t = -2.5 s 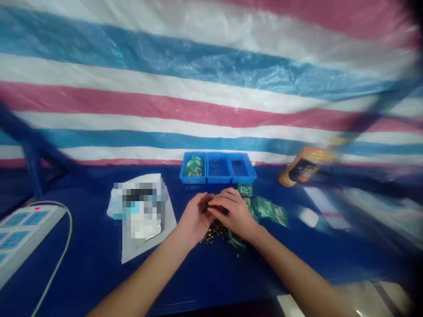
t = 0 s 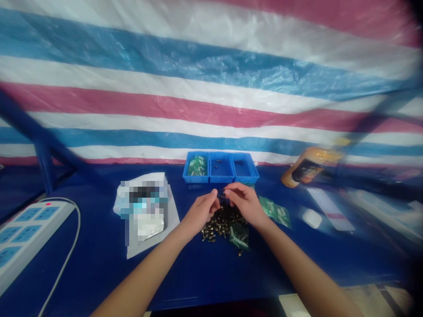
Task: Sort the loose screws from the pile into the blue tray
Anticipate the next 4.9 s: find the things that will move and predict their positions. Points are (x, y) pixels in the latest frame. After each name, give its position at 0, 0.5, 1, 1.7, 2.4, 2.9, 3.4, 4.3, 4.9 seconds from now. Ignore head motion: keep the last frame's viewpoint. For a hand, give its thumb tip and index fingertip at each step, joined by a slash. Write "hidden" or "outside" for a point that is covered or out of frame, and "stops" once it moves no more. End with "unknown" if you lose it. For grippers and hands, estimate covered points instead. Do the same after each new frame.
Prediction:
handful of small dark screws: hidden (201, 202) (202, 202) (207, 205) stops
left hand: (218, 191)/(218, 209) (200, 185)/(204, 191) (200, 186)/(205, 192) (203, 186)/(212, 190) stops
right hand: (226, 192)/(225, 192) (249, 176)/(255, 190) (251, 176)/(248, 178) (217, 208)/(211, 199) (221, 202)/(219, 203) (245, 183)/(244, 192) (249, 175)/(245, 176) (217, 208)/(213, 208) (222, 200)/(220, 200)

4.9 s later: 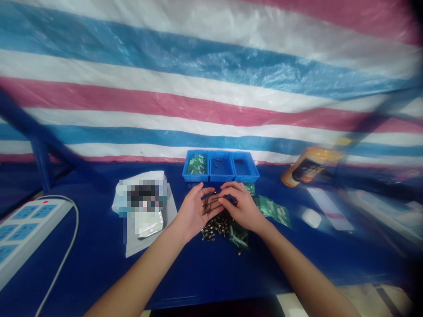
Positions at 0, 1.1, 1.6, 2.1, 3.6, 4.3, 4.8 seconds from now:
right hand: (222, 198)/(220, 198) (241, 178)/(239, 176) (217, 208)/(211, 203) (219, 203)/(215, 204) (218, 208)/(208, 202) (226, 195)/(223, 196) (247, 181)/(254, 196)

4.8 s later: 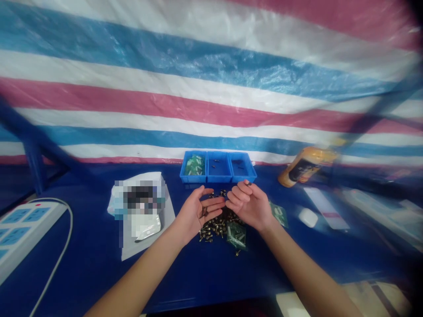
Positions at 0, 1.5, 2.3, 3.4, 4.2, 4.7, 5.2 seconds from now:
right hand: (244, 182)/(251, 196) (220, 202)/(215, 202) (225, 192)/(225, 195) (212, 218)/(206, 212) (207, 220)/(205, 220) (215, 208)/(210, 209) (220, 198)/(220, 194)

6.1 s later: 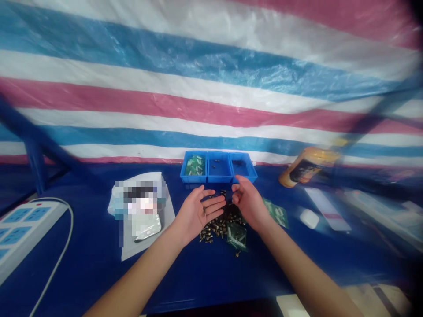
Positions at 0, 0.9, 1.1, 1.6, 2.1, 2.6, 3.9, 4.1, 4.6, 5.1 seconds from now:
left hand: (206, 187)/(214, 192) (206, 187)/(217, 193) (206, 186)/(218, 193) (214, 195)/(219, 196) (219, 198)/(219, 197) (206, 192)/(218, 191) (215, 194)/(216, 196) stops
right hand: (242, 178)/(238, 179) (213, 219)/(207, 220) (215, 219)/(207, 222) (221, 206)/(219, 205) (223, 196)/(224, 199) (243, 179)/(243, 190) (227, 195)/(222, 192) (226, 197)/(223, 195) (229, 198)/(222, 196) (230, 198)/(221, 198)

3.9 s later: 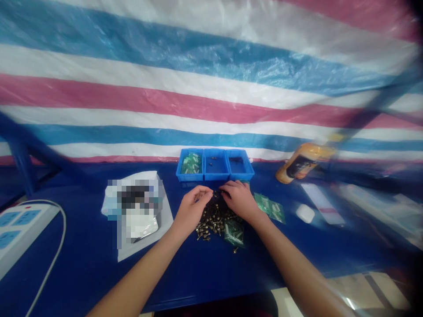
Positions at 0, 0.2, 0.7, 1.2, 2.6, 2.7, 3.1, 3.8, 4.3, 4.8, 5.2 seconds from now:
small dark screw: hidden hidden hidden hidden (216, 193) (216, 193) (216, 195) (227, 191) hidden hidden hidden
left hand: (212, 192)/(213, 194) (212, 192)/(212, 193) (212, 193)/(213, 195) (212, 193)/(213, 194) (214, 197)/(216, 198) stops
right hand: (224, 193)/(219, 190) (223, 194)/(220, 192) (226, 195)/(219, 194) (227, 196)/(218, 195) (219, 195)/(219, 198) (218, 196)/(219, 198) (217, 198)/(217, 199) (229, 184)/(235, 201) (223, 189)/(222, 184) (222, 194)/(219, 193) (225, 188)/(218, 187)

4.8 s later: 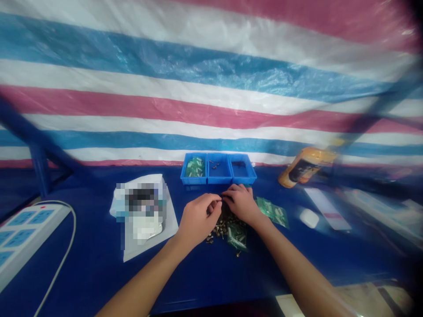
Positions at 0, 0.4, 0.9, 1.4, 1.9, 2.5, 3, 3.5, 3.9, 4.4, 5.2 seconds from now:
small green plastic bag: (246, 190) (246, 190) (246, 190) (246, 190) (246, 190) (246, 190) (245, 190) (232, 187) (220, 190) (218, 191) (219, 199)
small dark screw: hidden hidden (219, 195) (220, 196) (235, 191) hidden hidden hidden hidden hidden hidden
left hand: (219, 204)/(222, 202) (217, 203)/(221, 201) (217, 200)/(218, 199) (218, 201)/(219, 200) (217, 202)/(219, 204) (210, 195)/(213, 194) (203, 198)/(216, 193) (201, 206)/(215, 201) (219, 199)/(220, 202) (218, 199)/(218, 204) (217, 196)/(215, 195)
right hand: (225, 198)/(222, 197) (228, 191)/(221, 191) (221, 197)/(220, 198) (223, 197)/(222, 200) (235, 182)/(240, 195) (244, 190)/(239, 190) (242, 192)/(250, 186) (236, 193)/(238, 173) (224, 201)/(223, 198) (222, 198)/(224, 202) (225, 195)/(223, 192)

